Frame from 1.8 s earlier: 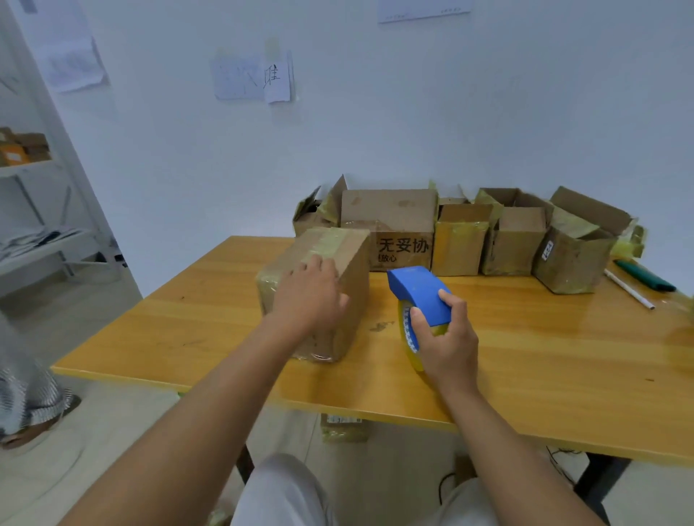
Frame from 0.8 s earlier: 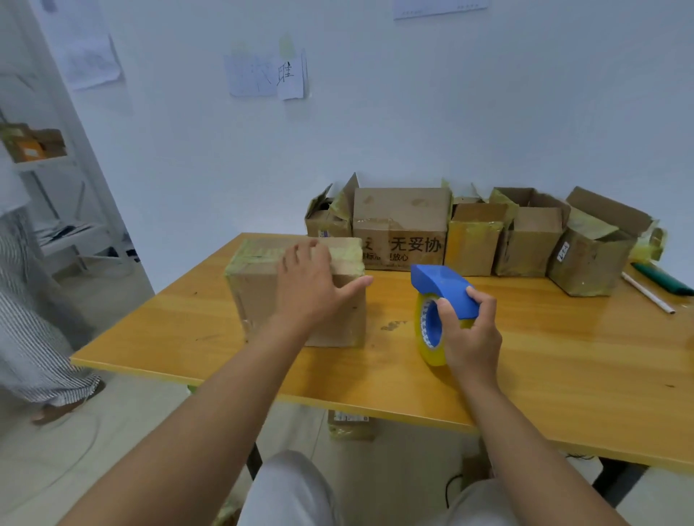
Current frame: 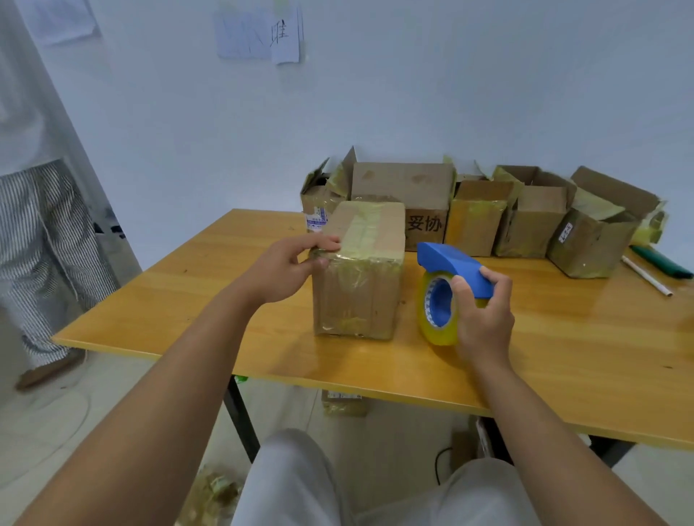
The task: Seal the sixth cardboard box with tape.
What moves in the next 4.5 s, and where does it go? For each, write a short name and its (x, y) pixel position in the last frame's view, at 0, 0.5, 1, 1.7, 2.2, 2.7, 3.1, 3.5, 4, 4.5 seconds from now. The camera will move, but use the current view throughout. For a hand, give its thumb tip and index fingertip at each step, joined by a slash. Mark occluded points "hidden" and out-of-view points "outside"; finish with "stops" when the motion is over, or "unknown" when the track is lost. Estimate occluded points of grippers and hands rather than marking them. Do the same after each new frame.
taped cardboard box with white shipping label: (361, 269) (348, 272) (340, 279) (343, 273) (343, 273) (343, 273) (343, 273) (343, 273) (343, 273) (351, 268)
blue tape dispenser with yellowish tape roll: (451, 291) (463, 269) (366, 215) (377, 212) (374, 213) (391, 210) (417, 238) (423, 250) (423, 252) (420, 255)
left hand: (325, 259)/(341, 250) (314, 264)/(331, 255) (313, 257)/(329, 251) (325, 221)/(330, 218) (326, 215)/(330, 218) (291, 206)/(292, 207) (302, 241)/(298, 246) (309, 253)/(303, 264) (296, 221)/(291, 251) (354, 286)/(341, 241)
right hand: (461, 278)/(479, 269) (477, 253)/(495, 236) (386, 189)/(386, 161) (409, 177)/(399, 156) (404, 182)/(397, 155) (410, 174)/(403, 148) (423, 201)/(414, 180) (434, 210)/(419, 196) (438, 211)/(421, 198) (437, 214)/(424, 201)

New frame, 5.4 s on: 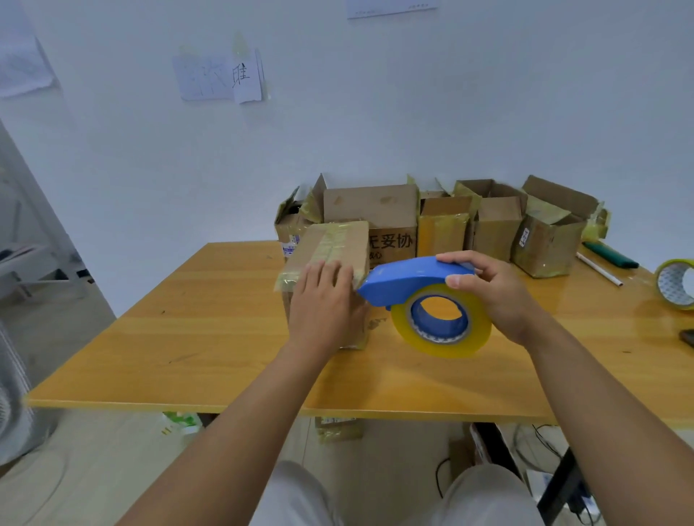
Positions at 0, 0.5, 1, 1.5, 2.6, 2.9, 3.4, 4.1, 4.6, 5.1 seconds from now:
taped cardboard box with white shipping label: (329, 282) (328, 281) (325, 283) (325, 282) (314, 288) (314, 288) (316, 293) (315, 295) (308, 296) (305, 293)
blue tape dispenser with yellowish tape roll: (427, 304) (429, 303) (432, 336) (406, 316) stops
left hand: (365, 298)/(344, 275) (343, 301)/(328, 283) (326, 292)/(331, 270) (348, 281)/(329, 275) (343, 285)/(333, 286) (347, 285)/(337, 276) (344, 283)/(335, 274) (320, 286)/(329, 270) (334, 279)/(328, 279) (330, 277)/(326, 274)
right hand: (445, 279)/(433, 260) (447, 285)/(432, 260) (395, 312)/(391, 302) (402, 296)/(416, 278) (406, 297)/(420, 281) stops

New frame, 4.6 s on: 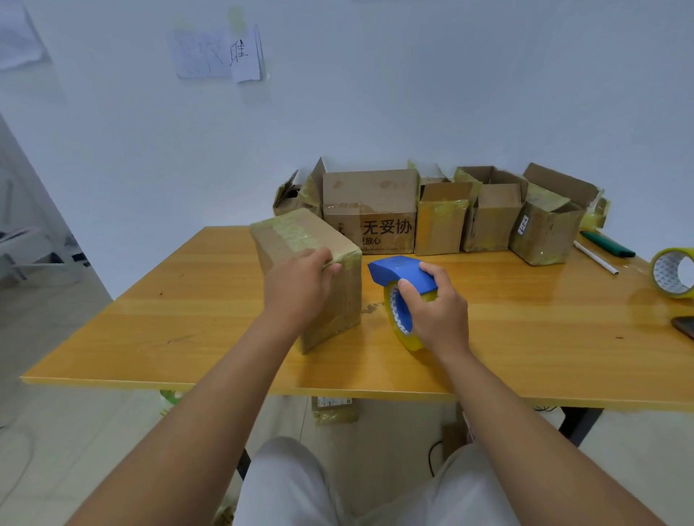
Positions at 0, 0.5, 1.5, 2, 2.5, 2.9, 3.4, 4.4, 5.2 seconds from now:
taped cardboard box with white shipping label: (307, 277) (305, 273) (305, 274) (305, 274) (303, 273) (304, 273) (303, 274) (289, 284) (299, 290)
blue tape dispenser with yellowish tape roll: (404, 299) (406, 300) (450, 304) stops
left hand: (334, 261)/(327, 262) (329, 259)/(325, 256) (312, 278)/(320, 254) (312, 280)/(316, 255) (318, 276)/(318, 257) (317, 281)/(318, 257) (316, 286)/(318, 259) (280, 287)/(287, 276) (296, 287)/(289, 258)
right hand: (404, 281)/(419, 266) (404, 282)/(421, 266) (406, 317)/(408, 297) (342, 251)/(343, 245) (339, 251)/(343, 246) (341, 252)/(344, 246) (339, 252)/(342, 246) (295, 273)/(297, 257) (314, 249)/(325, 253)

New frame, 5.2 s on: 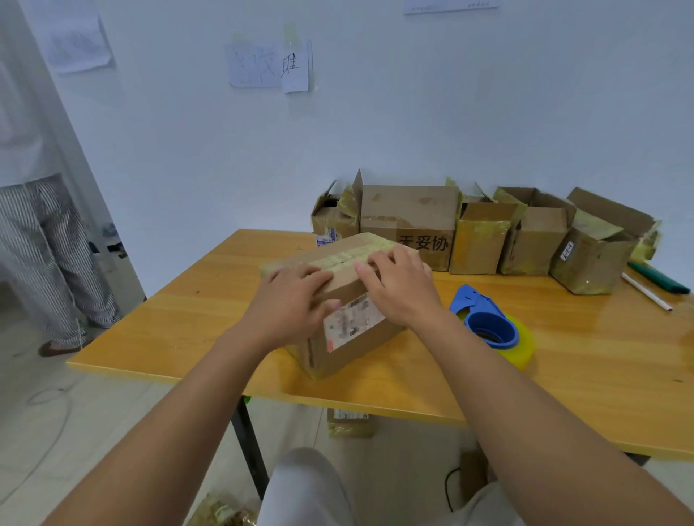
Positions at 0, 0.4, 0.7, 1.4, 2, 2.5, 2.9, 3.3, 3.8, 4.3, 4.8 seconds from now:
taped cardboard box with white shipping label: (342, 302) (328, 296) (331, 297) (330, 297) (282, 292) (222, 267) (246, 253) (235, 228) (258, 253) (264, 260) (259, 261)
left hand: (340, 298)/(333, 268) (272, 297)/(294, 255) (277, 288)/(294, 256) (309, 286)/(294, 259) (270, 303)/(267, 280) (254, 286)/(242, 260) (279, 267)/(257, 248) (205, 223)/(181, 232) (195, 278)/(181, 283) (243, 247)/(213, 240) (221, 239)/(220, 254)
right hand: (361, 261)/(368, 265) (376, 284)/(383, 264) (385, 270)/(387, 272) (381, 274)/(386, 269) (335, 269)/(346, 239) (285, 298)/(292, 269) (320, 304)/(328, 281) (278, 272)/(299, 254) (312, 244)/(303, 226) (287, 265)/(319, 229) (276, 273)/(286, 241)

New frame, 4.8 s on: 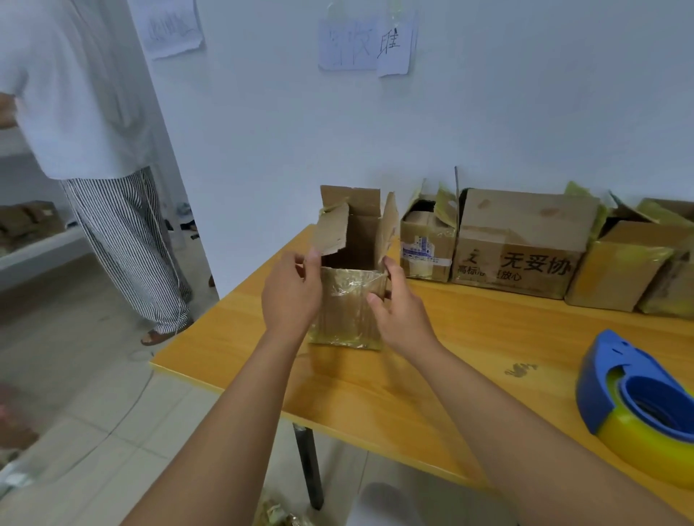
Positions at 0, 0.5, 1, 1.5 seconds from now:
taped cardboard box with white shipping label: (351, 277) (354, 258) (373, 229) (380, 218)
left hand: (313, 250)/(308, 265) (383, 314)/(353, 268) (393, 271)/(373, 232) (405, 253)/(381, 217)
right hand: (369, 292)/(383, 254) (396, 334)/(412, 292) (416, 336)/(428, 317) (416, 337)/(429, 317)

